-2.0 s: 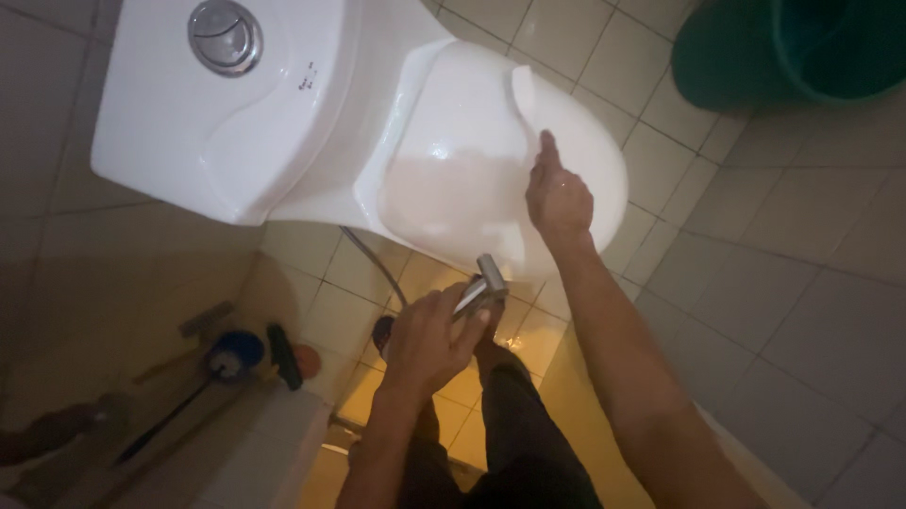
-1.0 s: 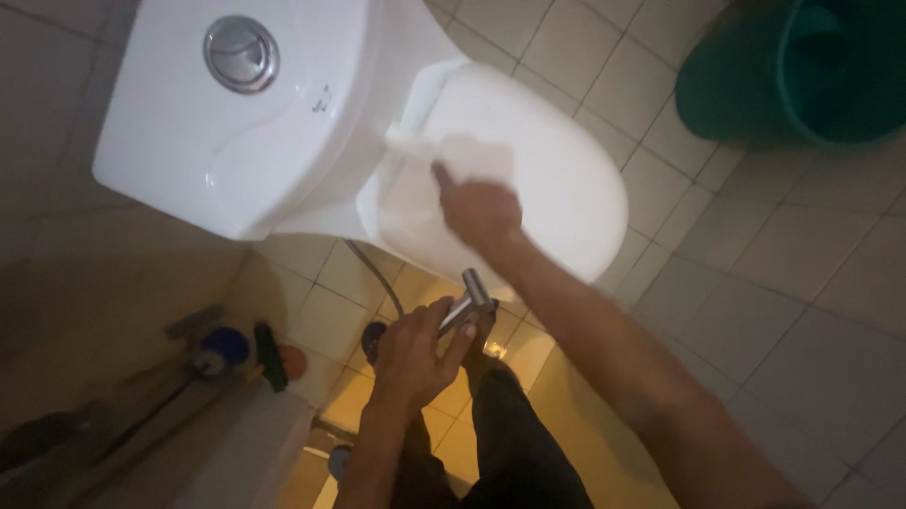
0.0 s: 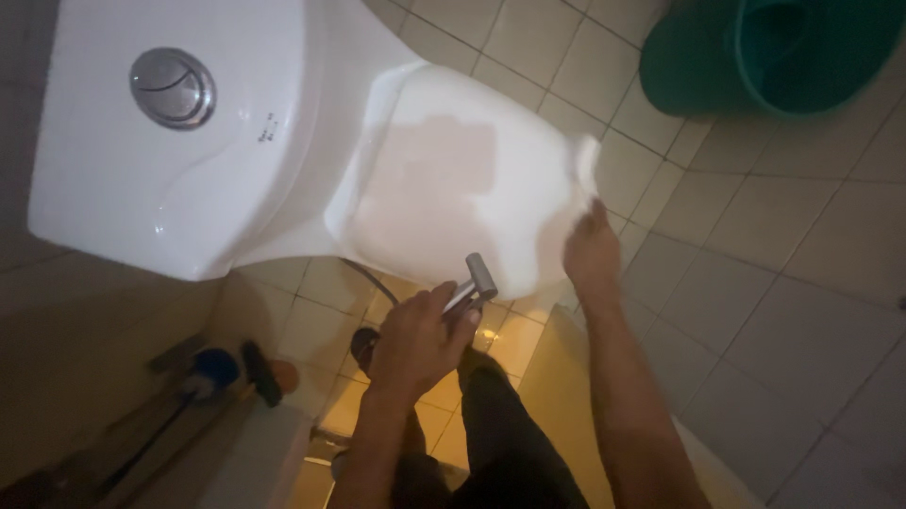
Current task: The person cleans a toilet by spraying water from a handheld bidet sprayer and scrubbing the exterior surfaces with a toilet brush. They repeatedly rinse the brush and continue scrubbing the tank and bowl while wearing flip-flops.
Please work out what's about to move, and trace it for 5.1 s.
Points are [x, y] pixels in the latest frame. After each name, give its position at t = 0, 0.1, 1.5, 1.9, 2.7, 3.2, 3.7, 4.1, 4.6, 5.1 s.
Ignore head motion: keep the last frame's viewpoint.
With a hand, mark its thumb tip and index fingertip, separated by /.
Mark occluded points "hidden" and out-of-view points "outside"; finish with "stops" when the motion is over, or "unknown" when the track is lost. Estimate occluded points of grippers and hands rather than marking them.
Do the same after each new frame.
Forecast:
white scrub brush: [589, 189] [533, 132] [583, 159] [568, 153] [592, 230] [560, 217] [513, 215] [531, 226] [498, 181] [517, 188]
chrome handheld bidet sprayer: [464, 294] [463, 294] [486, 308] [490, 307] [504, 315] [485, 310] [456, 311] [451, 311] [443, 311] [445, 304]
left hand: [473, 316]/[452, 292] [474, 315]/[452, 288] [495, 328]/[476, 298] [500, 328]/[481, 302] [508, 340]/[494, 315] [494, 333]/[476, 307] [465, 331]/[450, 303] [459, 332]/[442, 302] stops
right hand: [587, 215]/[596, 196] [534, 182]/[545, 157] [615, 175]/[604, 180] [592, 167]/[590, 162] [609, 257]/[606, 252] [553, 247]/[562, 223] [523, 248]/[525, 221] [550, 258]/[547, 228] [528, 219]/[521, 183] [540, 219]/[536, 188]

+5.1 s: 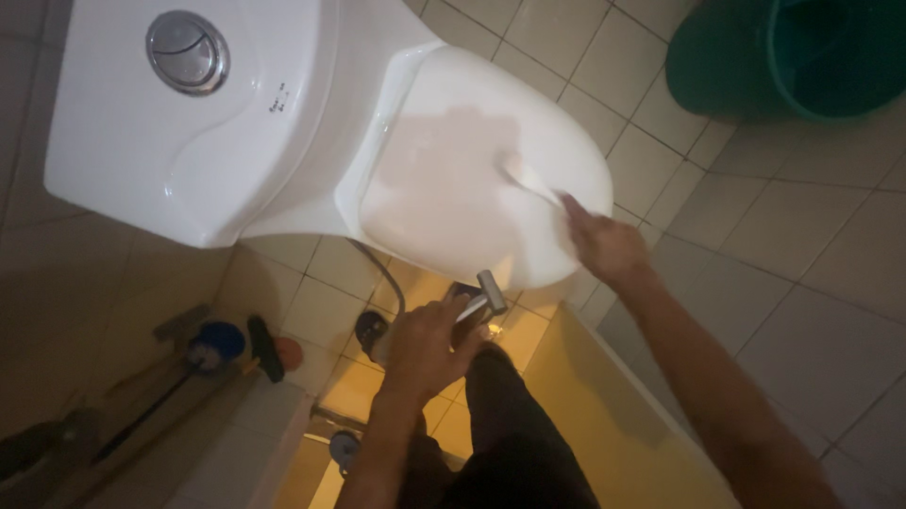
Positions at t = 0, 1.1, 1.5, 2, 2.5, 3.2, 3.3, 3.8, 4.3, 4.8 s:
white scrub brush: [548, 194] [602, 240] [454, 164] [571, 224] [488, 189] [547, 221] [591, 235] [414, 157] [506, 210] [563, 205]
chrome handheld bidet sprayer: [474, 304] [480, 311] [471, 316] [467, 330] [466, 323] [471, 309] [473, 305] [470, 309] [474, 308] [477, 302]
left hand: [485, 331]/[467, 298] [489, 340]/[473, 303] [479, 345]/[458, 306] [480, 357]/[449, 321] [481, 349]/[451, 318] [487, 338]/[456, 304] [490, 334]/[457, 300] [486, 335]/[456, 304] [488, 333]/[460, 303] [492, 329]/[461, 298]
right hand: [569, 226]/[567, 196] [628, 275]/[626, 243] [482, 201]/[477, 166] [601, 259]/[603, 225] [523, 216]/[511, 181] [578, 250]/[570, 217] [612, 265]/[611, 232] [453, 192]/[443, 156] [542, 242]/[532, 204] [587, 239]/[587, 203]

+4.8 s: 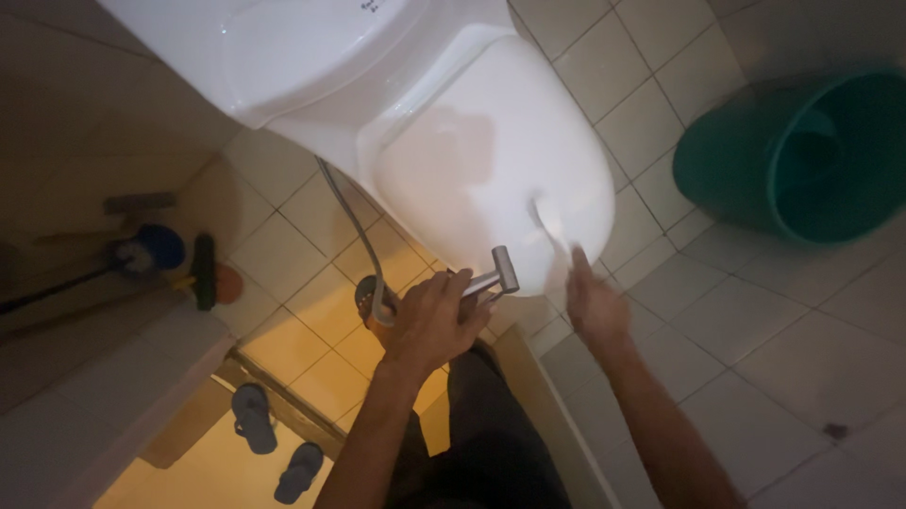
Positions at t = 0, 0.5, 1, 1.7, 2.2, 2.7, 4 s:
white scrub brush: [562, 243] [490, 99] [591, 296] [538, 85] [565, 206] [576, 184] [545, 273]
chrome handheld bidet sprayer: [483, 281] [463, 285] [498, 288] [510, 255] [534, 280] [542, 304] [464, 312]
left hand: [488, 309]/[467, 275] [470, 313]/[452, 278] [501, 317]/[483, 280] [513, 280]/[493, 255] [531, 297]/[517, 285] [541, 323]/[525, 307] [470, 336]/[455, 305]
right hand: [572, 278]/[581, 249] [506, 138]/[513, 105] [597, 324]/[607, 297] [548, 122]/[558, 94] [567, 240]/[579, 214] [573, 212]/[586, 191] [538, 308]/[555, 283]

